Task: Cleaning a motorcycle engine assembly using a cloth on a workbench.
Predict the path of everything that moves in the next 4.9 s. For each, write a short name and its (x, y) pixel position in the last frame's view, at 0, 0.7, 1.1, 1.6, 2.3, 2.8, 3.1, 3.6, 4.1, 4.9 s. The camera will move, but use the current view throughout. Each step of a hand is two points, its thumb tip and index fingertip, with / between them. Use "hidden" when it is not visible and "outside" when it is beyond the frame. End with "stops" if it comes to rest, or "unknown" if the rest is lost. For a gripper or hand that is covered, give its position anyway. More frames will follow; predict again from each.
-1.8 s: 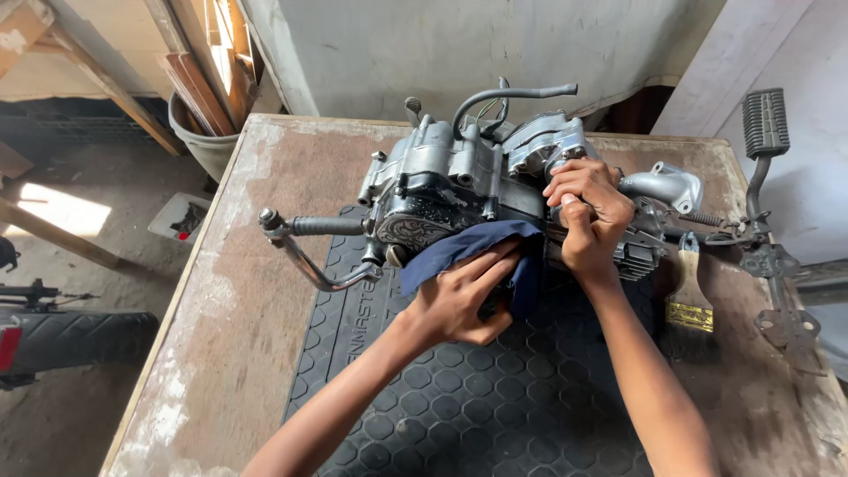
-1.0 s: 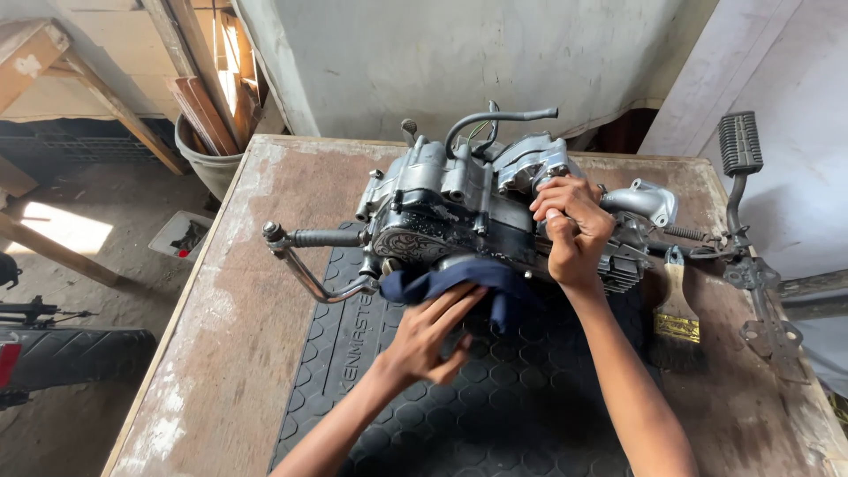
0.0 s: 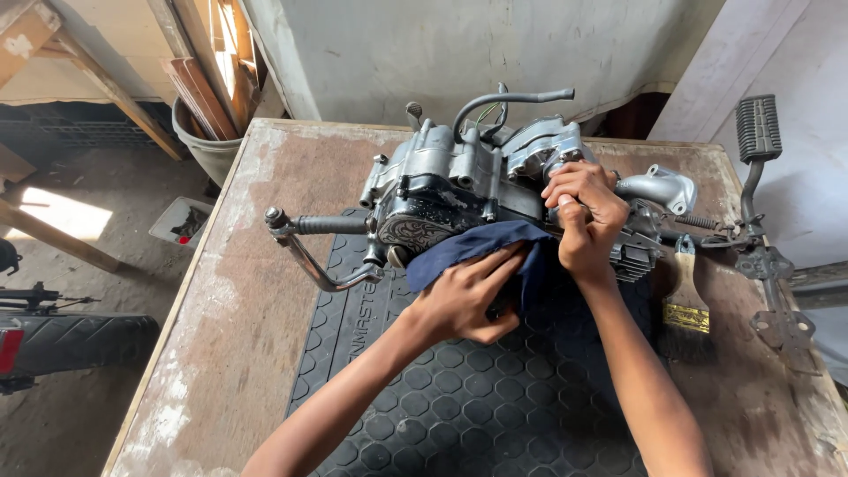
navy blue cloth: (486, 248) (482, 250) (483, 261) (461, 277) (472, 263) (477, 274) (482, 253) (481, 245) (482, 254) (480, 252)
left hand: (512, 312)/(521, 253) (496, 316)/(512, 261) (483, 313)/(495, 257) (459, 331)/(452, 272) (472, 318)/(485, 262) (455, 333)/(465, 272) (495, 322)/(522, 259) (495, 318)/(513, 252) (492, 320)/(503, 257) (496, 323)/(515, 262)

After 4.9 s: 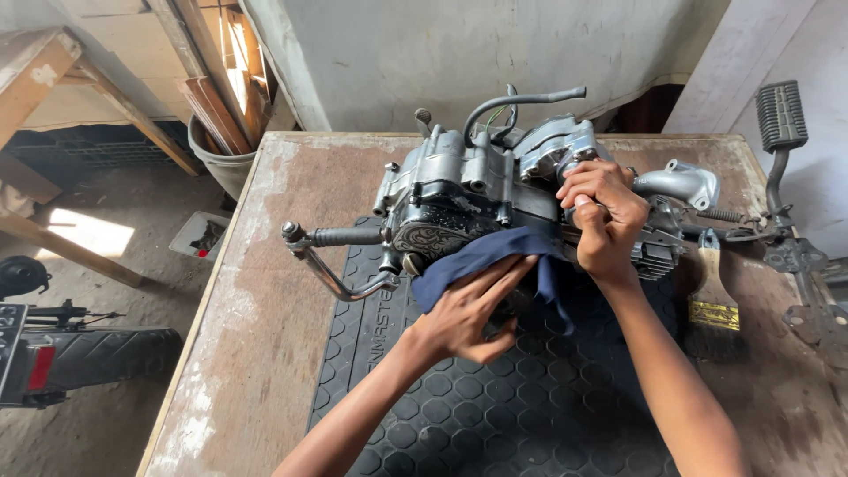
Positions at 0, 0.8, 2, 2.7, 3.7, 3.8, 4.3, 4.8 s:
navy blue cloth: (494, 254) (494, 280) (497, 283) (495, 274) (496, 283) (496, 283) (502, 291) (495, 260)
left hand: (513, 327)/(530, 264) (478, 359)/(494, 291) (479, 359)/(488, 289) (481, 346)/(487, 277) (490, 353)/(485, 280) (480, 352)/(475, 283) (486, 356)/(486, 287) (500, 321)/(516, 254)

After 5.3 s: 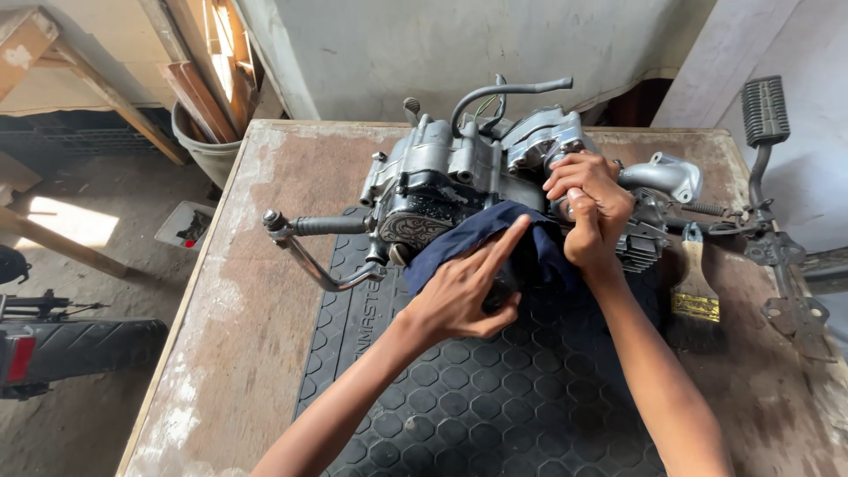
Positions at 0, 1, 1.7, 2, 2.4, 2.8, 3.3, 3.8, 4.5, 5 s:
navy blue cloth: (490, 237) (484, 241) (491, 231) (487, 275) (499, 236) (495, 258) (493, 275) (480, 257) (499, 270) (492, 241)
left hand: (513, 300)/(517, 220) (497, 310)/(494, 227) (527, 296)/(523, 210) (472, 336)/(461, 275) (527, 301)/(533, 225) (484, 325)/(479, 249) (470, 341)/(470, 272) (495, 321)/(499, 249) (490, 340)/(485, 265) (519, 303)/(517, 225)

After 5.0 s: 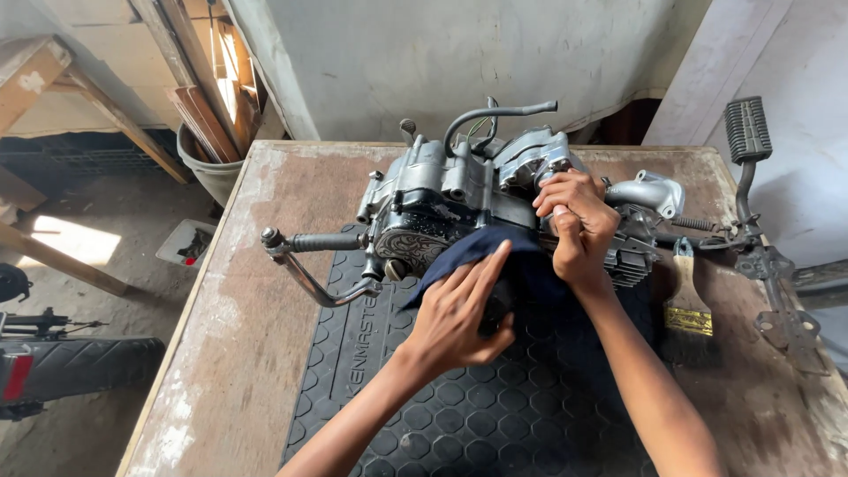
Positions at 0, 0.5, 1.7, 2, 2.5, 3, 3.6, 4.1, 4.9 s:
navy blue cloth: (484, 256) (476, 244) (470, 248) (476, 279) (467, 267) (483, 242) (492, 240) (484, 256) (492, 246)
left hand: (512, 317)/(508, 240) (524, 307)/(510, 221) (522, 300)/(513, 221) (480, 341)/(486, 280) (494, 337)/(504, 274) (524, 301)/(523, 246) (521, 289)/(524, 234) (511, 313)/(518, 261) (517, 314)/(527, 255)

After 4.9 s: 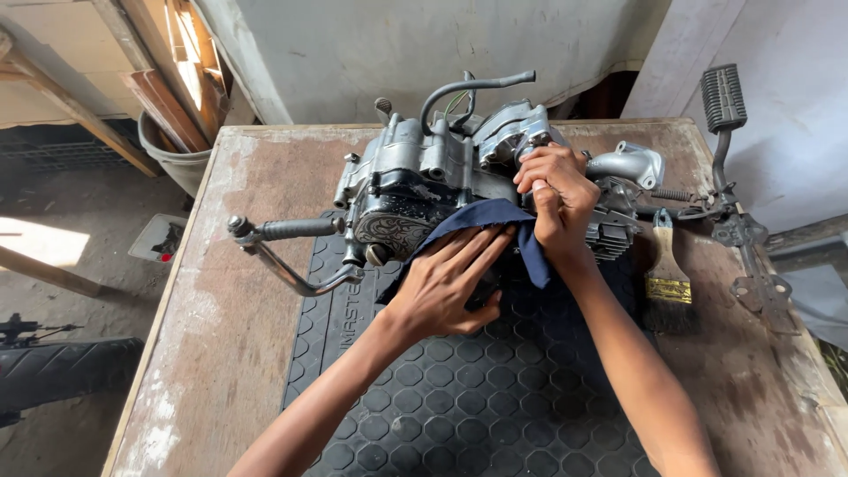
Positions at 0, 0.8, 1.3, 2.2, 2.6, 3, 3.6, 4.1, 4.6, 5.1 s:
navy blue cloth: (474, 225) (456, 252) (454, 233) (458, 263) (449, 229) (389, 171) (382, 153) (385, 141) (426, 192) (439, 204)
left hand: (502, 293)/(510, 233) (464, 319)/(461, 260) (480, 294)/(486, 246) (465, 317)/(461, 278) (479, 295)/(454, 242) (439, 225)/(391, 189) (447, 195)/(384, 167) (440, 180)/(390, 151) (501, 257)/(447, 201) (515, 268)/(450, 185)

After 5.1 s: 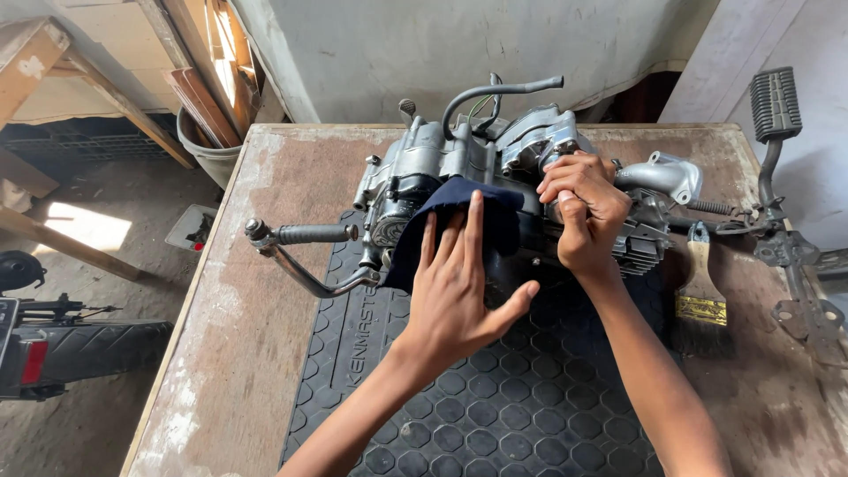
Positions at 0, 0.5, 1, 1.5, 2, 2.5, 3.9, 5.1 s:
navy blue cloth: (456, 215) (462, 207) (464, 204) (464, 203) (487, 265) (492, 245) (473, 222) (485, 248)
left hand: (533, 284)/(468, 195) (536, 266)/(475, 184) (536, 262)/(479, 180) (535, 263)/(477, 178) (544, 341)/(519, 256) (506, 306)/(512, 266) (393, 178)/(421, 149) (404, 158)/(391, 146)
right hand: (559, 200)/(541, 206) (561, 202)/(542, 208) (561, 201)/(543, 207) (561, 200)/(542, 206) (558, 200)/(541, 207) (557, 185)/(537, 208) (443, 288)/(484, 215) (491, 296)/(517, 292)

